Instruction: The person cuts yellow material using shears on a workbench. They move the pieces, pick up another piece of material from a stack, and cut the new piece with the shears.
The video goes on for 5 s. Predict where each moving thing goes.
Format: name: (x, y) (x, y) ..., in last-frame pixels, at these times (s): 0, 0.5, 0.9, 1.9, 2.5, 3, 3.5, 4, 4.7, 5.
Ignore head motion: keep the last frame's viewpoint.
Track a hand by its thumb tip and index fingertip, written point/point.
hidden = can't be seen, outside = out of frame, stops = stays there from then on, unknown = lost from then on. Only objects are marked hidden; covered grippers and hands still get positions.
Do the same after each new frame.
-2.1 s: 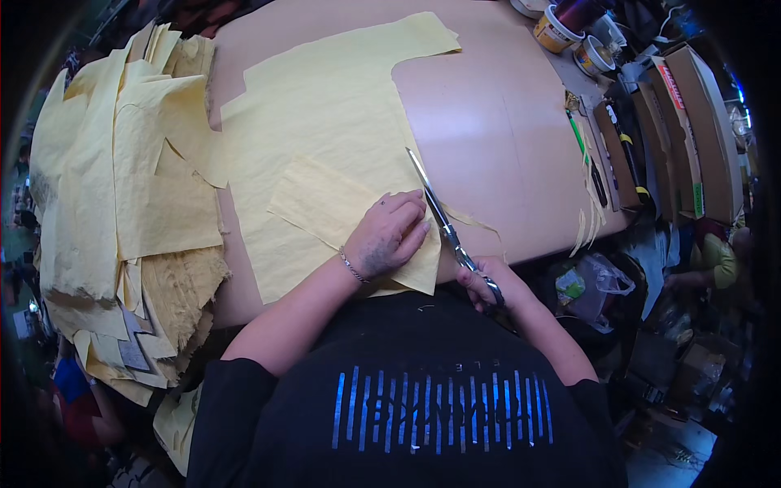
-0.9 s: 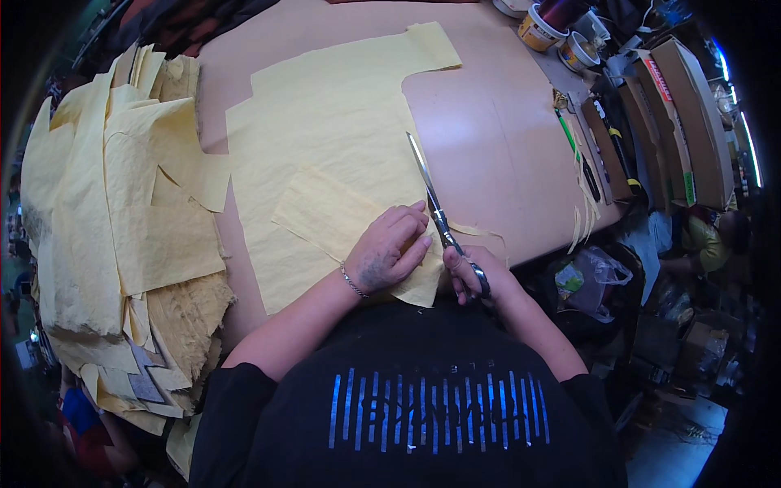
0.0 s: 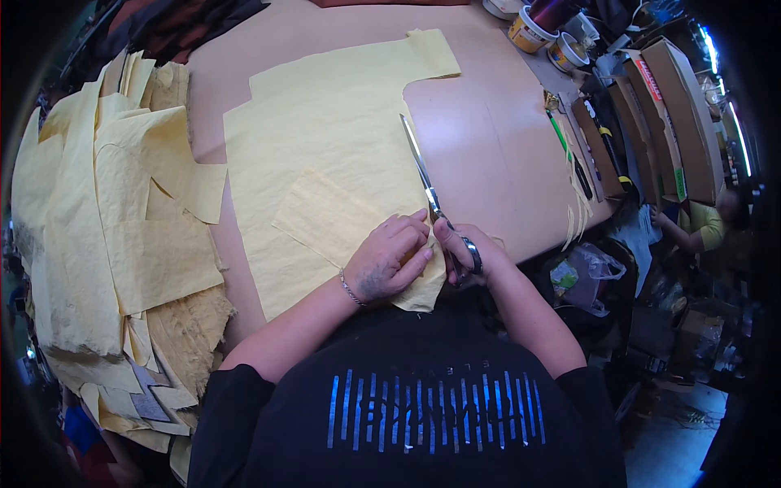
large metal shears: (434, 201) (436, 208) (429, 180) (433, 183) (439, 196) (437, 194) (436, 198) (433, 186) (435, 175) (444, 196)
right hand: (436, 220)/(439, 257) (431, 230)/(446, 262) (433, 185)/(444, 237) (437, 198)/(451, 239) (442, 219)/(456, 250) (439, 216)/(454, 250) (432, 222)/(446, 251) (437, 200)/(446, 243) (445, 183)/(452, 230) (450, 218)/(458, 252)

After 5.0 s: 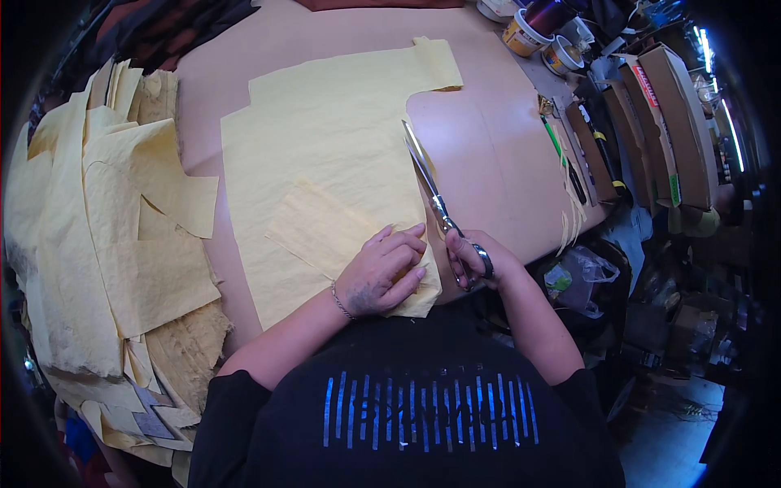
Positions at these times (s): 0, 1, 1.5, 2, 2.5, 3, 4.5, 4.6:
large metal shears: (439, 206) (437, 219) (454, 224) (472, 182) (505, 204) (468, 222) (415, 207) (416, 207)
yellow fabric piece with a long narrow extension: (327, 174) (328, 176) (337, 181) (322, 185) (330, 226) (317, 224) stops
left hand: (420, 272)/(410, 269) (421, 270)/(412, 266) (297, 181)/(276, 167) (260, 230)/(242, 218) (380, 239)/(354, 215) (366, 212)/(362, 206) (376, 217)/(361, 216) (376, 219)/(361, 217)
right hand: (447, 230)/(454, 262) (432, 244)/(448, 274) (456, 252)/(464, 275) (474, 217)/(500, 226) (520, 246)/(539, 232) (496, 258)/(508, 252) (445, 224)/(458, 243) (446, 223)/(458, 244)

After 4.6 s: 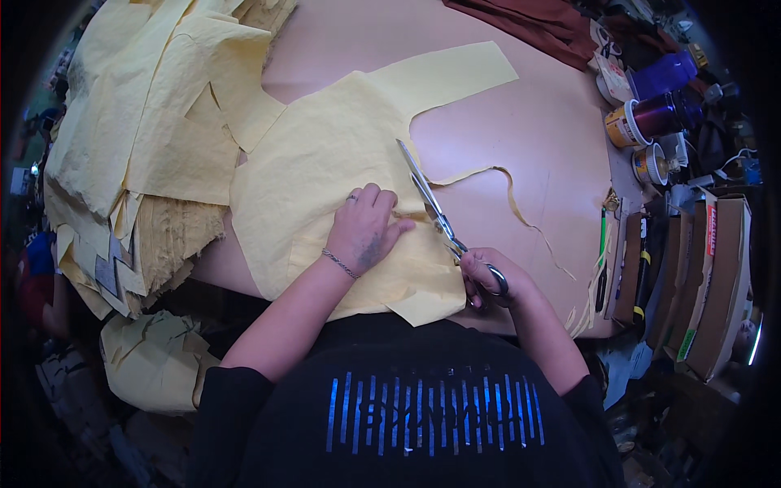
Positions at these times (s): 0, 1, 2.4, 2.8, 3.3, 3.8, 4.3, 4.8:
large metal shears: (443, 224) (443, 232) (474, 275) (471, 271) (471, 274) (450, 247) (441, 237) (443, 241)
right hand: (461, 254)/(463, 280) (464, 262)/(463, 289) (497, 320)/(499, 329) (493, 307)/(497, 324) (492, 308)/(494, 328) (458, 284)/(469, 303) (446, 273)/(458, 295) (443, 281)/(454, 299)

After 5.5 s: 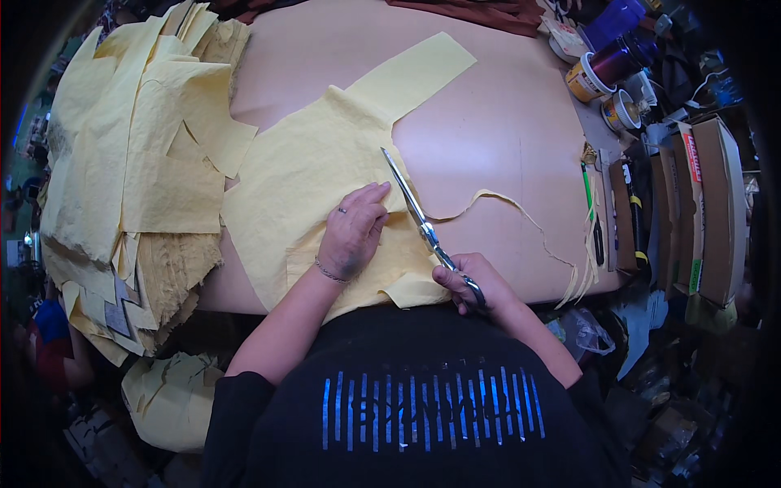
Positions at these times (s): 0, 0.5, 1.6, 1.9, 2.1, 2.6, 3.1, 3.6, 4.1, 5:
large metal shears: (428, 233) (431, 235) (478, 263) (480, 270) (481, 267) (478, 268) (483, 255) (470, 248) (470, 250) (461, 261)
yellow fabric piece with a long narrow extension: (331, 187) (331, 186) (374, 225) (382, 227) (380, 231) (378, 227) (381, 227) (381, 230) (381, 231) (391, 229)
left hand: (382, 215)/(382, 208) (382, 214)/(382, 207) (415, 266)/(402, 247) (410, 253)/(400, 243) (419, 274)/(408, 224) (428, 294)/(425, 247) (420, 257)/(421, 253) (421, 260)/(428, 247) (421, 257)/(423, 253) (427, 255)/(427, 252)
right hand: (429, 268)/(449, 290) (430, 272)/(454, 292) (497, 304)/(515, 307) (499, 301)/(508, 313) (508, 298)/(512, 313) (495, 303)/(501, 315) (506, 291)/(508, 300) (494, 282)/(490, 292) (489, 288)/(496, 296) (463, 315)/(470, 323)

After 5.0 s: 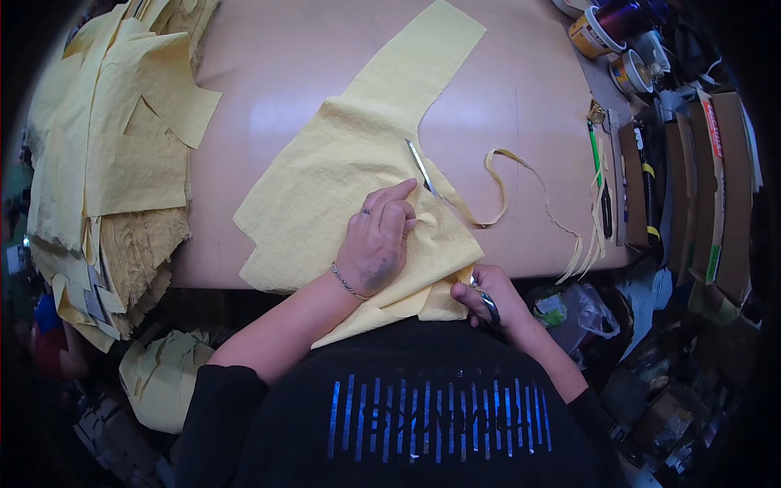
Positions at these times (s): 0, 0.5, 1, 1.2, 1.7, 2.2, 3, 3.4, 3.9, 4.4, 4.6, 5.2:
large metal shears: (447, 226) (439, 232) (437, 228) (438, 234) (438, 242) (441, 230) (442, 239) (449, 245) (456, 249) (460, 253) (463, 252) (467, 240)
yellow fabric piece with a long narrow extension: (364, 189) (364, 181) (366, 174) (359, 182) (362, 190) (364, 193) (370, 199) (376, 204) (383, 209) (389, 210) (395, 211) (406, 220)
left hand: (407, 218)/(405, 214) (407, 219)/(403, 205) (366, 216)/(375, 161) (371, 239)/(364, 177) (377, 214)/(392, 200) (381, 221)/(401, 210) (394, 227)/(413, 214) (400, 230)/(420, 217) (406, 237)/(427, 223) (416, 235)/(433, 218) (421, 235)/(440, 220) (437, 246)/(449, 232)
right hand: (447, 289)/(458, 297) (426, 292)/(439, 305) (428, 285)/(435, 296) (434, 291)/(442, 300) (438, 302)/(447, 311) (452, 294)/(447, 305) (438, 304)/(442, 309) (447, 309)/(456, 316) (452, 315)/(464, 320) (452, 317)/(467, 324) (452, 316)/(468, 324) (472, 308)/(461, 305)

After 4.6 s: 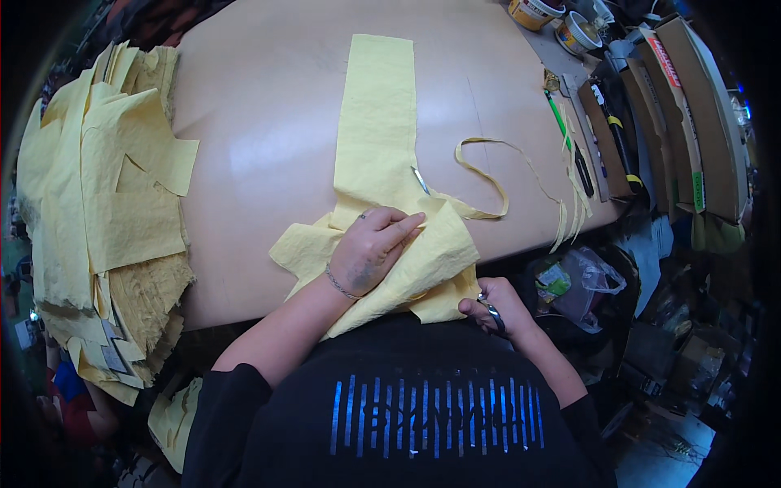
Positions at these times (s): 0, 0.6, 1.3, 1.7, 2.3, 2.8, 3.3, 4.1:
large metal shears: (451, 243) (452, 230) (457, 230) (463, 234) (466, 220) (469, 229) (468, 234) (460, 224)
yellow fabric piece with a long narrow extension: (378, 217) (390, 224) (393, 227) (406, 225) (406, 217) (408, 224) (410, 230) (409, 235)
left hand: (407, 235)/(421, 217) (424, 241)/(433, 226) (427, 251)/(437, 236) (443, 243)/(452, 234) (416, 236)/(419, 180) unknown
right hand: (454, 305)/(473, 311) (470, 291)/(462, 293) (472, 292)/(473, 293) (469, 296)/(476, 300) (467, 278)/(472, 284) (471, 291)/(478, 294) (472, 293)/(478, 298) (462, 275)/(466, 274)

